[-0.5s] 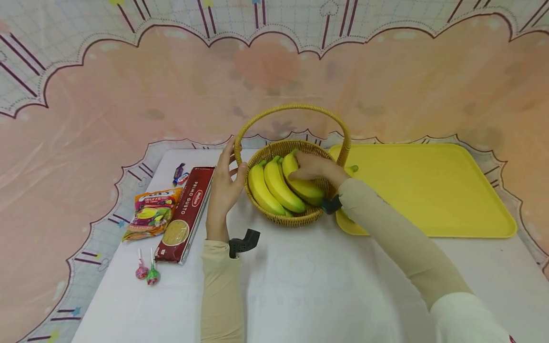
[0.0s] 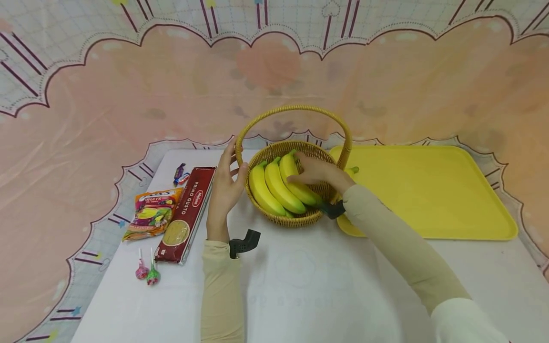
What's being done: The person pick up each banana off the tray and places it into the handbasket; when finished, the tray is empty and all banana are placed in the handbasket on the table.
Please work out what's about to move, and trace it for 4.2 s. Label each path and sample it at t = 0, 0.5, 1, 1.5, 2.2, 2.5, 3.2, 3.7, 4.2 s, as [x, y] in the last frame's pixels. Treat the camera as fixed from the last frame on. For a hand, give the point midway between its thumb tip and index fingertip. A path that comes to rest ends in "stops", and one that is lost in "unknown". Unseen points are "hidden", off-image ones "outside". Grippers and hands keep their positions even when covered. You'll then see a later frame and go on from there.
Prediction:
yellow banana: hidden [346, 200] [346, 200] [346, 196] [355, 201] [364, 205] [342, 185] [321, 164] [313, 168]
right hand: [286, 164] [311, 169] [338, 180] [340, 184] [352, 190] [362, 196] [341, 178] [318, 155] [310, 161]

